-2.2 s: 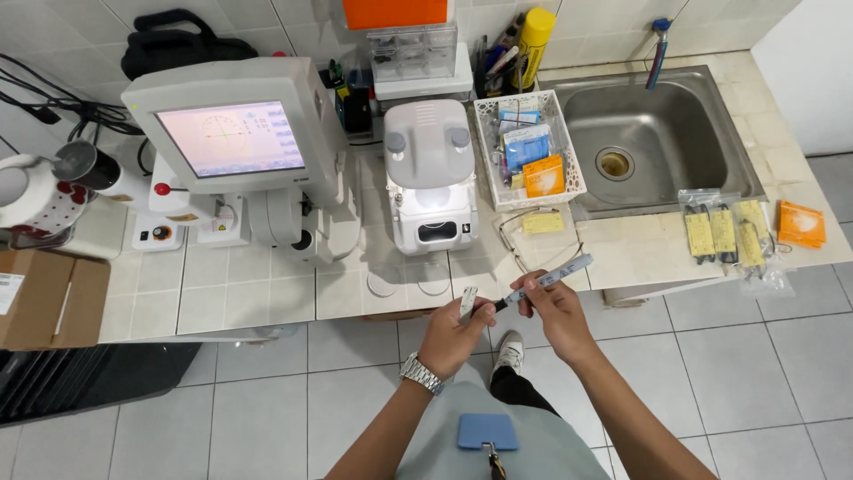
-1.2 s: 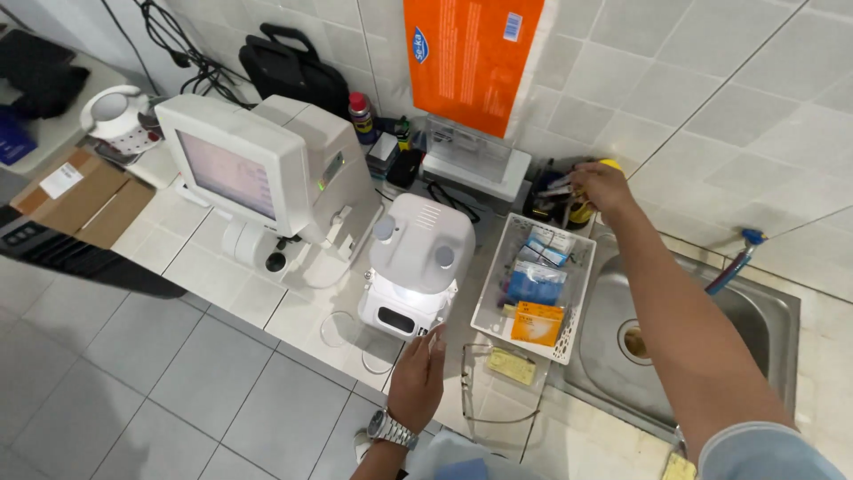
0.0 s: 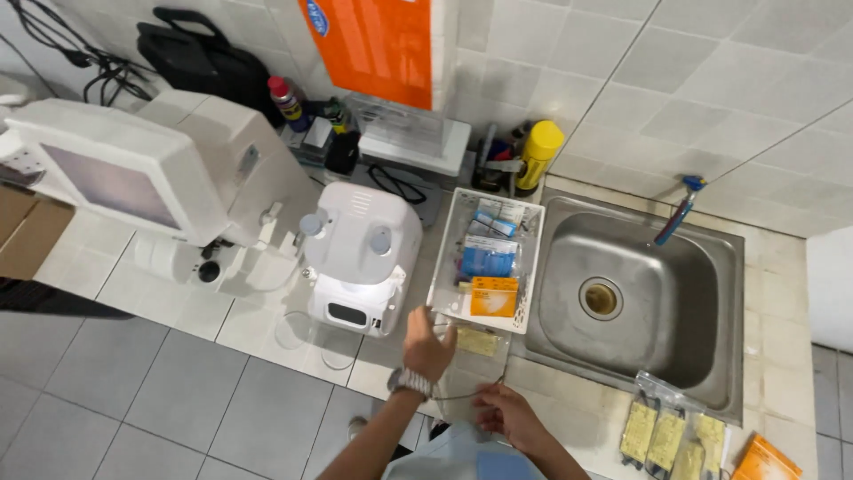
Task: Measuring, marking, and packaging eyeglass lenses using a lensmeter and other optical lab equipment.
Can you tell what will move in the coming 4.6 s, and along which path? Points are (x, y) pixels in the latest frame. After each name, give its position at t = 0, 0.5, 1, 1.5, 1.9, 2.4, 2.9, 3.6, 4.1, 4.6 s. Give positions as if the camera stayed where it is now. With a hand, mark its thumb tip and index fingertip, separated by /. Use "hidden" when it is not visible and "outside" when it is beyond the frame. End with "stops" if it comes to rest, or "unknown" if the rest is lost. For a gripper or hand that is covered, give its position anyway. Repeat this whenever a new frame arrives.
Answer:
metal eyeglass frame: (437, 360) (422, 380) (358, 426) (379, 425) (452, 411) (480, 398) (452, 385) (428, 379) (430, 378) (448, 368)
clear marked demo lens: hidden hidden hidden hidden hidden (491, 435) (544, 413) (484, 379) hidden hidden
left hand: (451, 324)/(434, 310) (404, 369)/(406, 359) (348, 427)/(333, 431) (348, 429)/(347, 432) (441, 434)/(438, 437) (475, 431)/(468, 436) (461, 404)/(454, 411) (433, 398)/(426, 410) (435, 397)/(431, 412) (322, 478)/outside
right hand: (481, 394)/(478, 390) (460, 417)/(449, 403) (341, 436)/(337, 441) (355, 467)/(355, 443) (441, 439)/(440, 427) (490, 419)/(478, 406) (538, 414)/(528, 396) (471, 386)/(480, 365) (487, 380)/(503, 382) unknown

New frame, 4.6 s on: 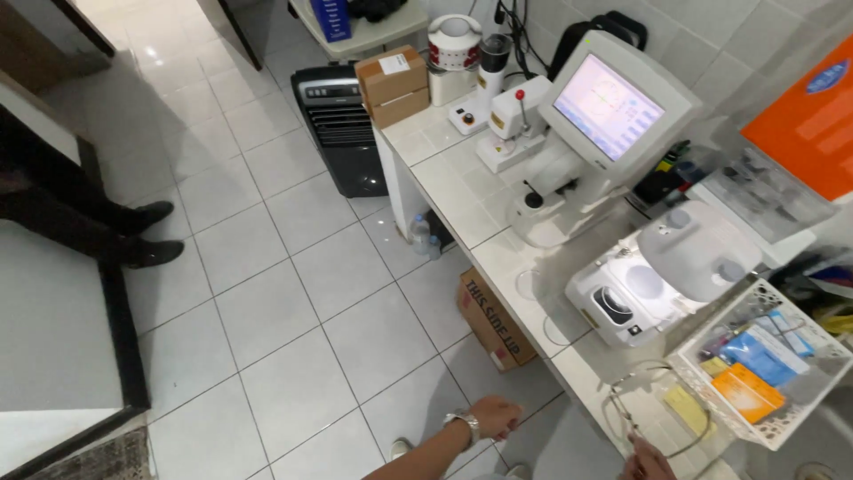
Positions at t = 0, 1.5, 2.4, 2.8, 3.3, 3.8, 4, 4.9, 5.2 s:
clear marked demo lens: hidden hidden (453, 209) (483, 163) (481, 154) stops
white lens drilling machine with red-knobbed lever: (514, 120) (514, 120) (529, 108) (518, 122) (509, 125) (506, 133) stops
left hand: (520, 402)/(516, 420) (395, 93)/(402, 101) (503, 148)/(518, 122) (486, 157)/(505, 134) (478, 150)/(490, 138) stops

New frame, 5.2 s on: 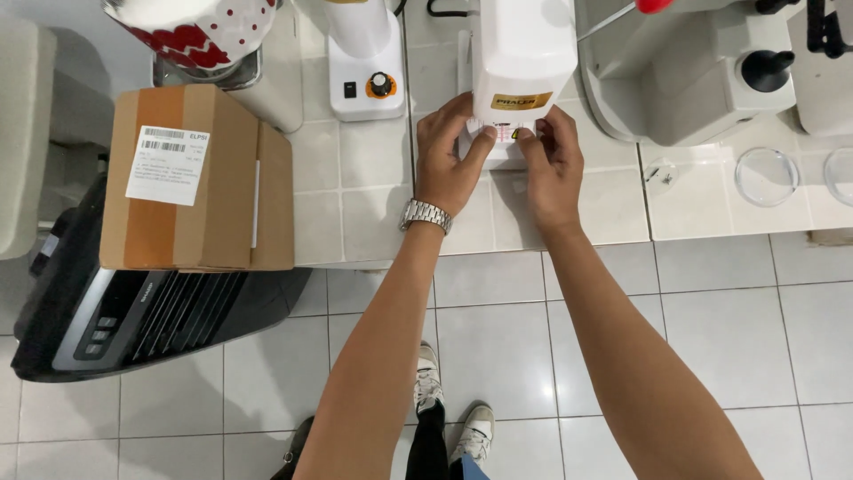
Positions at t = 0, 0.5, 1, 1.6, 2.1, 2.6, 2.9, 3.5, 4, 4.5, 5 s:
clear marked demo lens: (505, 132) (503, 134) (506, 134) (502, 134) (503, 133) (503, 133) (498, 135) (486, 129) (507, 142) (513, 139) (514, 145)
left hand: (492, 127)/(487, 98) (490, 129)/(488, 101) (490, 129)/(488, 101) (491, 129)/(492, 109) (488, 130)/(488, 107) (495, 122)/(493, 96) (489, 130)/(481, 101) (473, 120)/(466, 90) (465, 117)/(456, 82) stops
right hand: (525, 132)/(533, 106) (523, 135)/(525, 119) (524, 136)/(527, 122) (520, 132)/(526, 122) (522, 131)/(527, 123) (522, 129)/(529, 106) (518, 123)/(524, 97) (524, 122)/(521, 111) (543, 156)/(565, 138) (548, 164)/(564, 142) (552, 180)/(564, 159)

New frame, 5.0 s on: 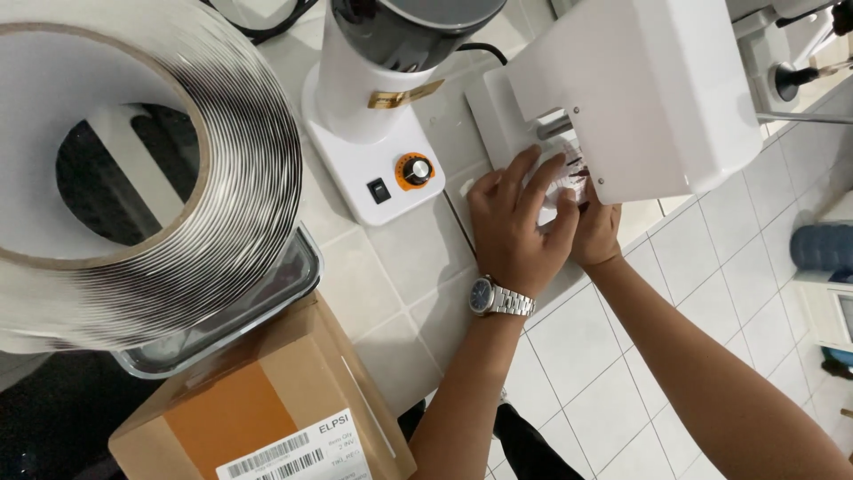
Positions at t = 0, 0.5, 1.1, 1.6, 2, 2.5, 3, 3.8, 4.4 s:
clear marked demo lens: (572, 181) (572, 180) (571, 182) (575, 182) (575, 182) (573, 183) (574, 183) (571, 187) (591, 190)
left hand: (566, 188)/(561, 156) (565, 187)/(560, 153) (566, 186)/(563, 156) (567, 186)/(563, 154) (565, 186)/(561, 153) (564, 185)/(559, 153) (564, 186)/(560, 153) (572, 190)/(577, 162) (561, 189)/(561, 167)
right hand: (575, 186)/(585, 165) (568, 193)/(585, 174) (591, 186)/(579, 171) (575, 192)/(590, 171) (577, 197)/(594, 176) (573, 199)/(589, 178) (572, 199)/(589, 179) (591, 171)/(564, 160) (624, 186)/(623, 167)

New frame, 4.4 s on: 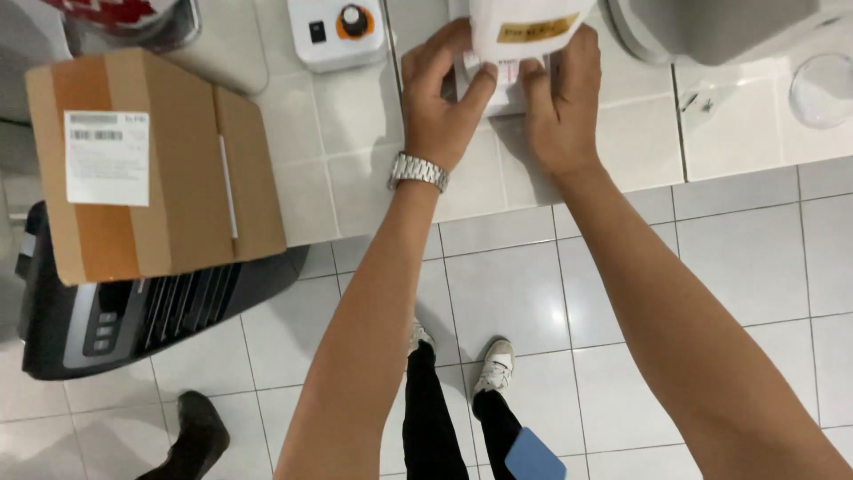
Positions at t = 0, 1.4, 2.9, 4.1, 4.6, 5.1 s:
left hand: (488, 71)/(478, 35) (489, 70)/(491, 42) (514, 67)/(498, 31) stops
right hand: (535, 63)/(538, 38) (531, 63)/(538, 38) outside (620, 119)/(611, 143) (616, 122)/(605, 150) (611, 128)/(605, 153)

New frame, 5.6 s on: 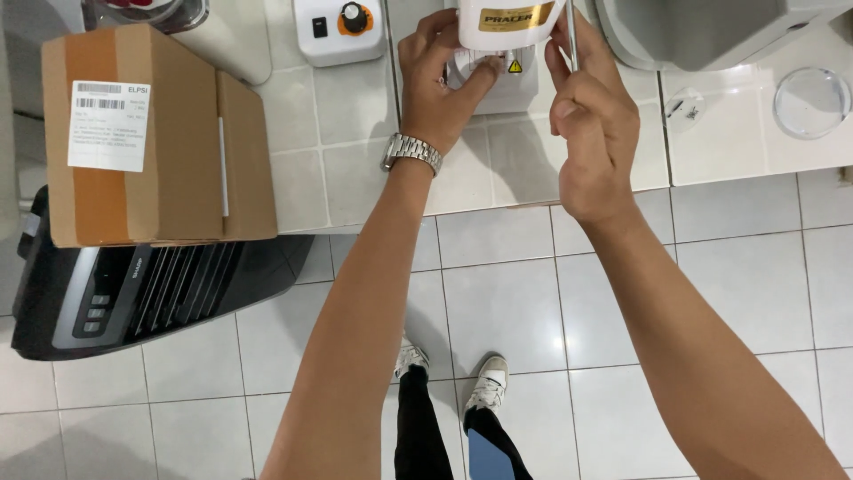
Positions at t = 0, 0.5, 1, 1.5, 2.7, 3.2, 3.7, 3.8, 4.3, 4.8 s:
clear marked demo lens: (492, 61) (491, 61) (490, 62) (487, 65) (587, 201) outside outside outside outside hidden
clear marked demo lens: (684, 108) (684, 108) (684, 108) (684, 108) (684, 108) (684, 108) (684, 108) (684, 108) (700, 115) (679, 139)
white lens drilling machine with red-knobbed lever: (507, 19) (508, 18) (508, 8) outside outside stops
left hand: (495, 64)/(489, 35) (496, 64)/(488, 31) (496, 62)/(487, 28) (493, 65)/(486, 32) (577, 200)/(584, 192) (604, 250)/(540, 253) (455, 126)/(468, 126) (465, 125)/(468, 128) (452, 114)/(430, 85) (496, 99)/(438, 22)
right hand: (569, 113)/(562, 138) (564, 116)/(558, 139) (558, 108)/(551, 142) (549, 110)/(542, 144) (610, 198)/(599, 201) outside outside outside (665, 123)/(715, 100) (657, 141)/(672, 109)

